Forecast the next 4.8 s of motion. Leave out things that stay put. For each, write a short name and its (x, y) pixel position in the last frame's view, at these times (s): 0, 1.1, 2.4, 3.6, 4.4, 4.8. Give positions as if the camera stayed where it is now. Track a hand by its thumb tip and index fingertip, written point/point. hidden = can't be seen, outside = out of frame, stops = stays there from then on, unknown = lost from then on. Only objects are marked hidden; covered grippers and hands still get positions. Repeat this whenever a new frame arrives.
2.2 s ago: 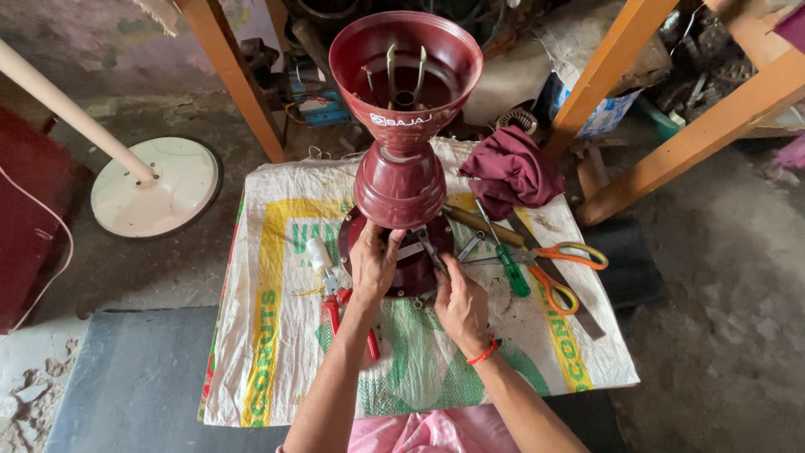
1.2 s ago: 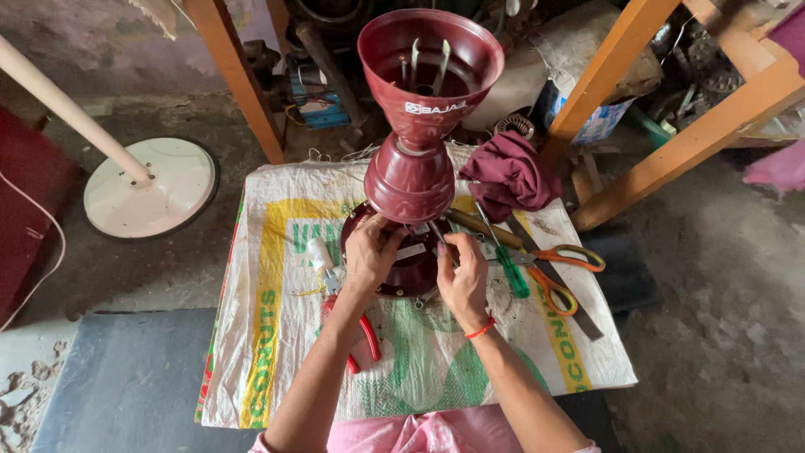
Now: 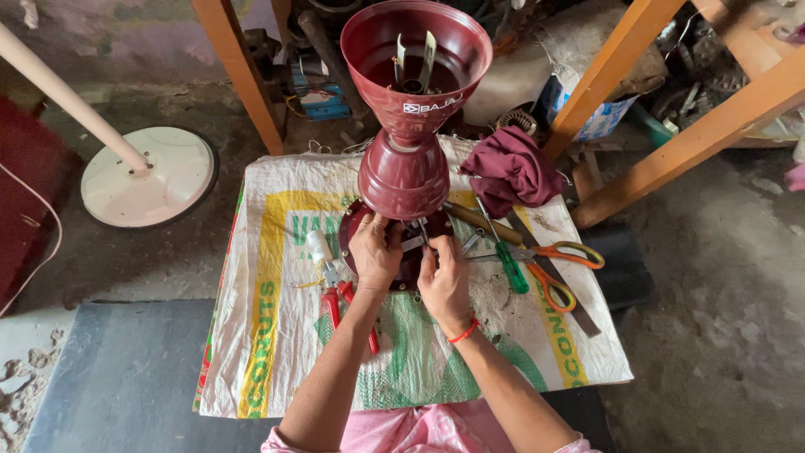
long steel ring spanner: (430, 255) (430, 270) (433, 267) (436, 259) (428, 278) (429, 293)
right hand: (428, 249)/(432, 245) (416, 241)/(424, 244) (420, 245)/(421, 233) (415, 224)/(416, 222) (411, 237)/(413, 218) (412, 237)/(415, 222)

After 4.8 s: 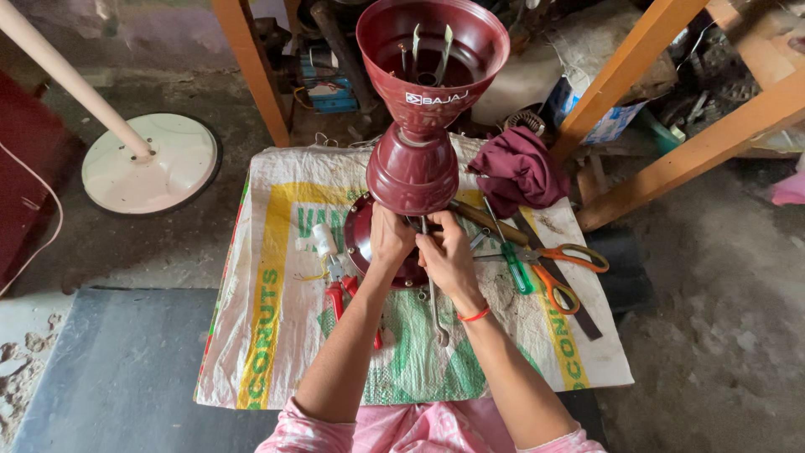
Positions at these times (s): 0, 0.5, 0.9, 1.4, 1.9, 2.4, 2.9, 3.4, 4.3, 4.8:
long steel ring spanner: (433, 288) (441, 238) (441, 257) (439, 282) (443, 277) (435, 283) (437, 284) (455, 254) (442, 280) (464, 265)
right hand: (418, 232)/(422, 217) (438, 230)/(440, 213) (443, 230)/(439, 211) (426, 229)/(423, 208) (426, 229)/(423, 211) (421, 226)/(418, 209) (422, 227)/(415, 213) (419, 212)/(424, 216) (422, 224)/(427, 223) (459, 221)/(467, 218)

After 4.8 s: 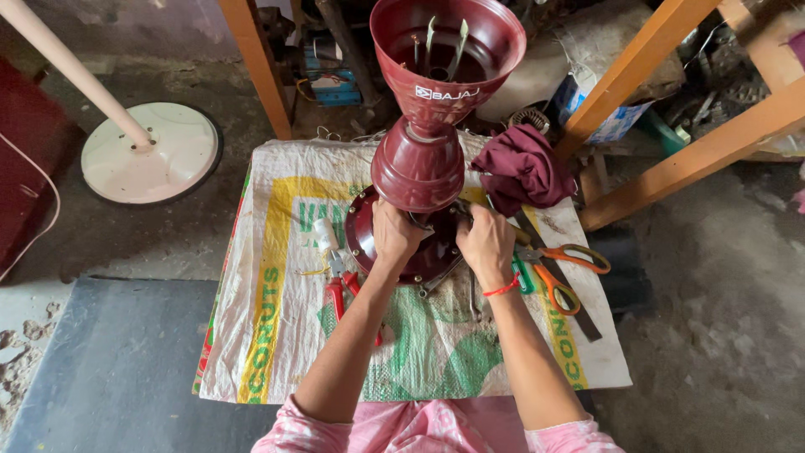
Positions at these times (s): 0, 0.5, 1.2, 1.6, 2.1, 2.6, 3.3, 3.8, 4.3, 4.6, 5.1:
long steel ring spanner: (470, 267) hidden hidden (467, 289) stops
left hand: (429, 212)/(418, 198) (356, 203)/(343, 190) (392, 208)/(392, 201) (394, 213)/(390, 210) (396, 209)/(394, 203) (397, 210)/(393, 196) (341, 215)/(354, 210) (341, 226)/(336, 212) (349, 229)/(348, 208) (378, 247)/(377, 226) (363, 291)/(316, 267)
right hand: (465, 221)/(474, 218) (418, 214)/(418, 203) (426, 220)/(424, 208) (427, 217)/(422, 204) (425, 215)/(416, 202) (419, 207)/(409, 202) (495, 196)/(477, 202) (467, 200)/(463, 210) stops

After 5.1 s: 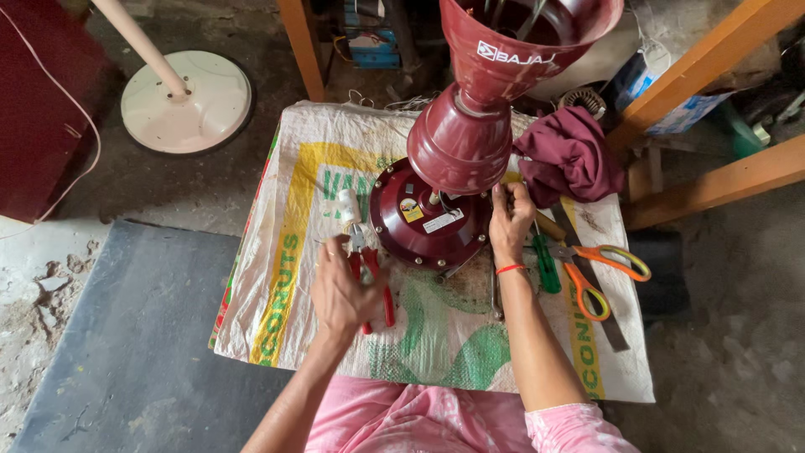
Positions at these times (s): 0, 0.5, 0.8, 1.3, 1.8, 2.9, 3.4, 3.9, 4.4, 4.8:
red-handled cutting pliers: (364, 263) (355, 259) (300, 204) (311, 198) (302, 200) stops
white capacitor with yellow wires: (348, 206) (348, 206) (348, 206) (348, 206) (348, 211) (376, 198) (398, 215) (410, 216) (405, 229) (411, 237)
left hand: (383, 267)/(337, 237) (374, 278)/(323, 226) (319, 217)/(281, 168) (320, 208)/(317, 178) (355, 236)/(348, 185) (378, 202)/(373, 184) (380, 226)/(392, 194) (396, 228)/(398, 203) (381, 217)/(392, 214) (395, 218)/(401, 233)
right hand: (497, 184)/(499, 196) (498, 184)/(500, 195) (497, 184)/(500, 194) (493, 183)/(498, 189) (369, 249)/(375, 247) (440, 238)/(431, 214) (466, 222)/(461, 203) (474, 222)/(469, 202) stops

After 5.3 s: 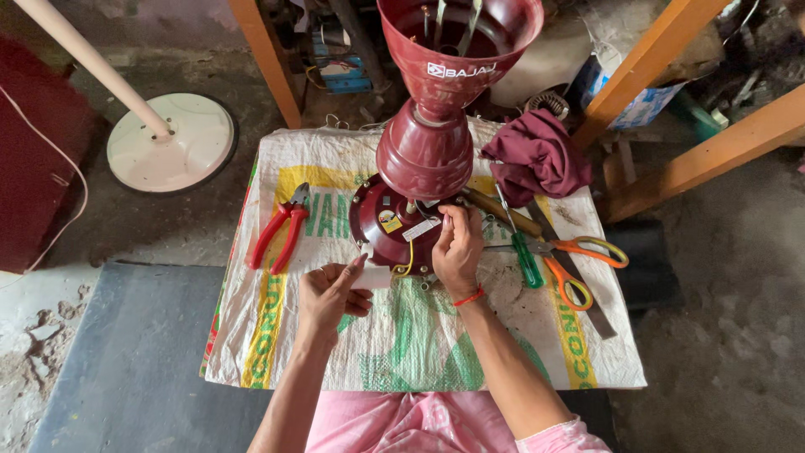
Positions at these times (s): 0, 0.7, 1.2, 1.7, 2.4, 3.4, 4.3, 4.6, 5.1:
white capacitor with yellow wires: (371, 277) (405, 224) (420, 219) (428, 216) (430, 208) (433, 207) (432, 204) stops
left hand: (359, 258)/(364, 273) (391, 212)/(396, 220) (404, 215)/(408, 222) (416, 219)/(419, 219) (413, 233)/(412, 211) (417, 215)/(415, 193) (421, 207)/(413, 195) (423, 206)/(410, 197) (419, 206)/(406, 195)
right hand: (448, 217)/(443, 207) (454, 217)/(450, 205) (453, 217)/(451, 213) (455, 213)/(450, 215) (449, 213)/(446, 214) (451, 202)/(450, 201) (431, 220)/(435, 217) (440, 214)/(439, 205) (432, 208)/(436, 205)

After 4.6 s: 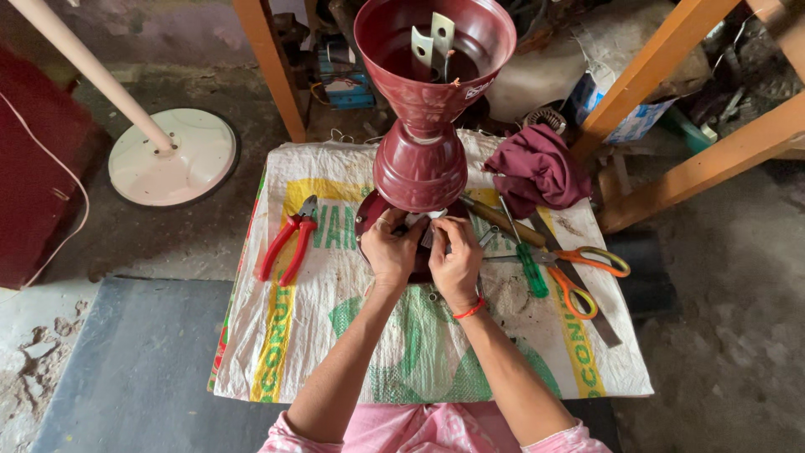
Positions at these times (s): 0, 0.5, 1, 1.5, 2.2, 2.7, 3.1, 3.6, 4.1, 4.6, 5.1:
right hand: (439, 227)/(438, 219) (431, 221)/(436, 218) (430, 222)/(429, 218) (428, 221)/(429, 218) (429, 224)/(427, 214) (430, 222)/(425, 210) (431, 220)/(427, 209) (430, 222)/(428, 214) (433, 227)/(428, 214) (432, 225)/(429, 215) (435, 230)/(441, 217)

